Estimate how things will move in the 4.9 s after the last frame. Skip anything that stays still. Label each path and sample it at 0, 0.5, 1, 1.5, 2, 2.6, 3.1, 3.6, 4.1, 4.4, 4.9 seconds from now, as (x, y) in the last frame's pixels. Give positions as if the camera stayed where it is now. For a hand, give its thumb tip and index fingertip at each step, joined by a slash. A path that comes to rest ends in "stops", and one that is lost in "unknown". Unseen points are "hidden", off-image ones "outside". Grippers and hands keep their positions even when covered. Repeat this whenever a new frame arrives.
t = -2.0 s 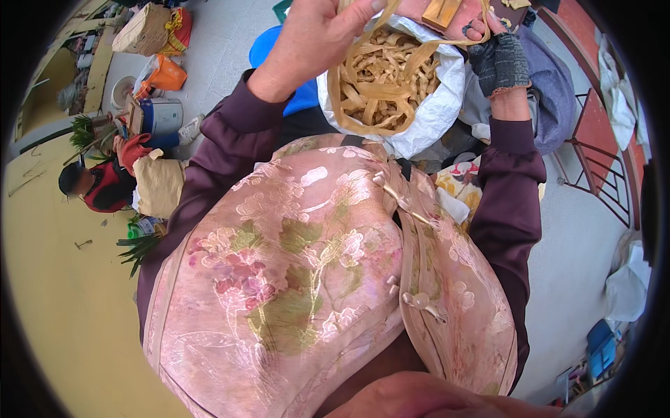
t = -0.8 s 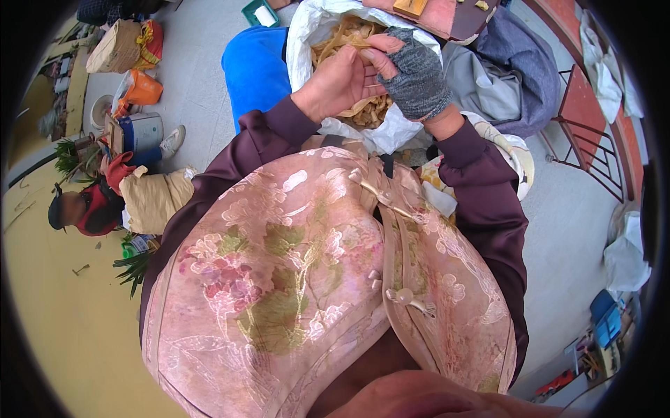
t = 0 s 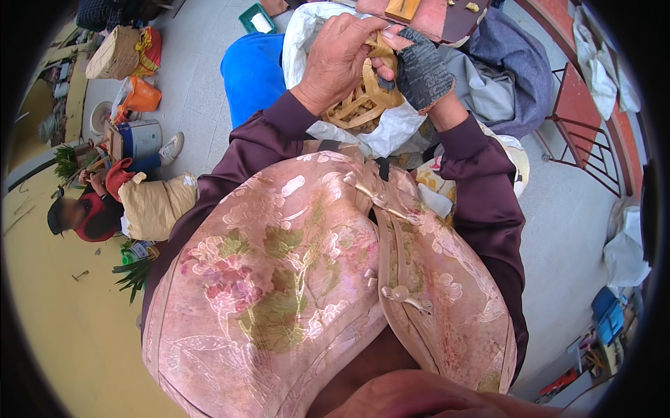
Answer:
long tan strip of tofu skin: (381, 50) (380, 35) (382, 30) (381, 36) (400, 30) (377, 54) (376, 22) outside (412, 1) outside (353, 50)
left hand: (363, 43)/(382, 29) (370, 39)/(383, 30) (377, 28)/(377, 24) (370, 22)/(368, 26) (386, 26)/(390, 28) (367, 54)/(377, 41) (368, 24)/(366, 17) outside outside (384, 31)/(380, 31) (380, 46)/(395, 47)
right hand: (388, 30)/(377, 40) (384, 34)/(386, 25) (397, 25)/(384, 27) (399, 29)/(385, 34) (437, 12)/(418, 25) (379, 38)/(386, 45) (379, 27)/(383, 37) outside/(423, 2) (420, 2)/(425, 1) (412, 4)/(413, 2) (359, 71)/(355, 54)

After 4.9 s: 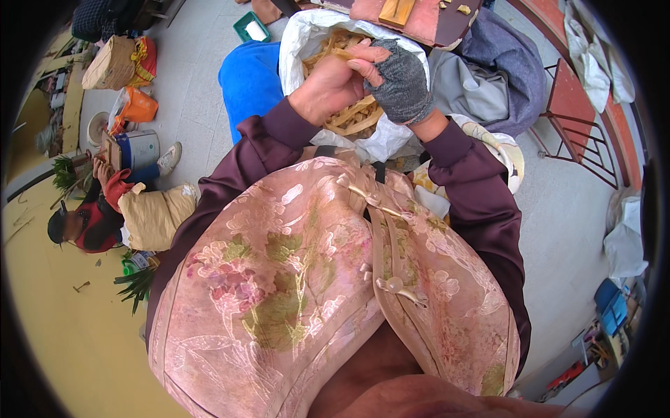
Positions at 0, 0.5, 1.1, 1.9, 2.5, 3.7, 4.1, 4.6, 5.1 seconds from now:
long tan strip of tofu skin: (347, 54) (383, 38) (358, 37) (365, 34) (395, 29) outside outside outside (353, 60)
left hand: (373, 49)/(388, 49) (380, 63)/(392, 70) (357, 35)/(366, 30) (363, 29)/(369, 27) (356, 31)/(363, 25) outside outside (371, 16)/(367, 7) (363, 35)/(380, 36)
right hand: (354, 75)/(349, 59) (383, 31)/(375, 37) (368, 38)/(371, 44) (379, 36)/(374, 39) (425, 17)/(437, 23) (415, 5)/(418, 8) outside/(425, 1) (417, 1)/(415, 3) (359, 65)/(359, 55)

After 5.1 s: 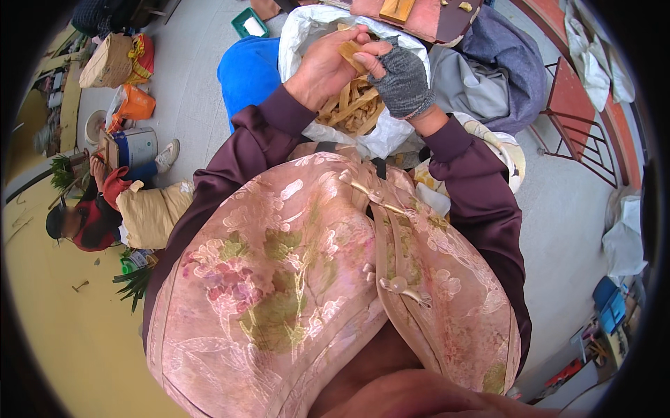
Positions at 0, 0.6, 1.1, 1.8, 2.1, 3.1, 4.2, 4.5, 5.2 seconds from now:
long tan strip of tofu skin: (353, 55) (378, 41) (377, 21) (402, 17) (394, 41) outside (320, 47) (335, 34) (384, 46)
left hand: (363, 31)/(381, 31) (368, 33)/(384, 4) (376, 20)/(381, 15) (360, 12)/(360, 4) (375, 43)/(371, 11) (381, 2)/outside (359, 41)/(372, 44) (351, 32)/(366, 34) (397, 59)/(390, 14)
right hand: (359, 61)/(360, 51) (386, 31)/(376, 36) (387, 29)/(380, 20) (454, 1)/(432, 11) (396, 24)/(399, 29) (401, 8)/(416, 14) (347, 55)/(348, 46) (350, 50)/(348, 48) (385, 24)/(373, 27)

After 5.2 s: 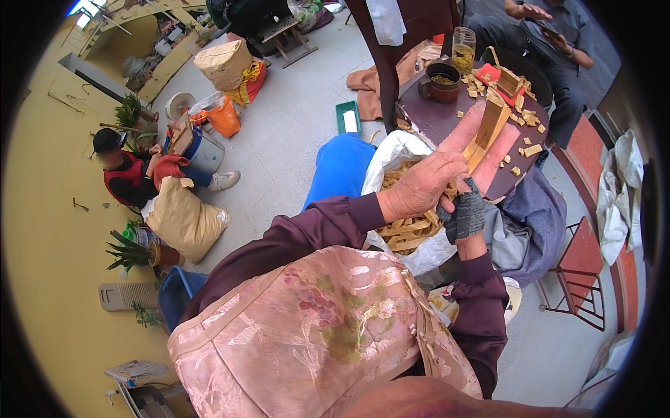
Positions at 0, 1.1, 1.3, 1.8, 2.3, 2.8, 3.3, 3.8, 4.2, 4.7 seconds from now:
long tan strip of tofu skin: (451, 190) (446, 173) (461, 168) (470, 171) (439, 183) (453, 155) (480, 143) (480, 158) (432, 181) (424, 186)
left hand: (456, 203)/(465, 169) (450, 166)/(452, 167) (460, 172)/(463, 169) (453, 166)/(455, 158) (425, 178)/(434, 172) (450, 157)/(452, 153) (471, 135)/(470, 138) (449, 150)/(446, 153) (444, 192)/(450, 201) (438, 183)/(447, 189)
right hand: (458, 173)/(449, 172) (457, 175)/(452, 175) (463, 172)/(461, 171) (503, 169)/(496, 175) (440, 183)/(441, 195) (461, 167)/(469, 172) (487, 148)/(492, 161) (482, 156)/(486, 159) (442, 188)/(445, 179) (428, 196)/(431, 190)

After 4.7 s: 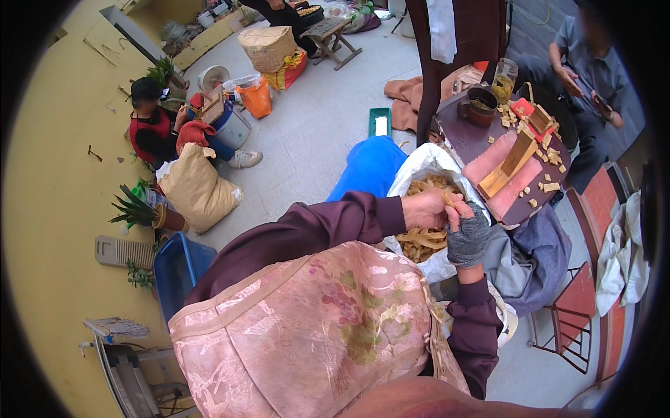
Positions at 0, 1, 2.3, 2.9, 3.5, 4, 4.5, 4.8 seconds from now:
long tan strip of tofu skin: (448, 198) (469, 190) (484, 194) (464, 189) (504, 170) (495, 175) (462, 180) (449, 195)
left hand: (460, 198)/(468, 205) (472, 188)/(479, 183) (470, 179)/(476, 173) (458, 182)/(463, 178) (496, 162)/(497, 165) (488, 163)/(485, 164) (469, 209)/(471, 223) (466, 207)/(475, 209)
right hand: (452, 207)/(455, 202) (470, 199)/(474, 198) (500, 200)/(497, 203) (466, 196)/(467, 201) (509, 177)/(514, 188) (503, 178)/(508, 185) (469, 192)/(476, 184) (453, 207)/(458, 194)

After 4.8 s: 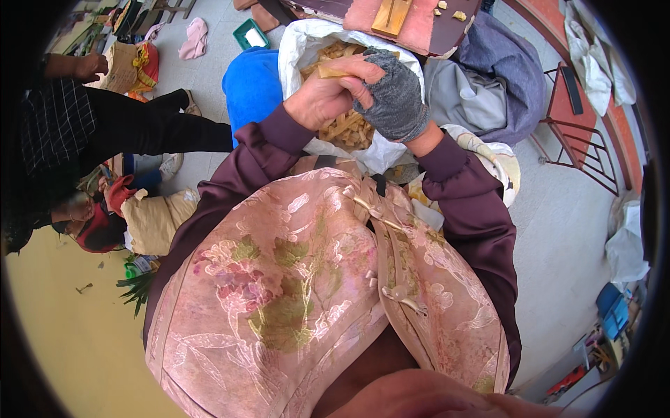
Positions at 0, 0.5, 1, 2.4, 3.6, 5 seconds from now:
long tan strip of tofu skin: (333, 71) (383, 47) (386, 46) (391, 30) (380, 23) (383, 37)
left hand: (369, 68)/(382, 63) (377, 60)/(387, 59) (371, 36)/(389, 27) (350, 30)/(350, 20) (361, 26)/(362, 14) (375, 50)/(381, 37)
right hand: (345, 82)/(340, 64) (385, 52)/(386, 42) (389, 42)/(389, 46) (442, 16)/(424, 26) (390, 34)/(402, 36) (371, 32)/(384, 45)

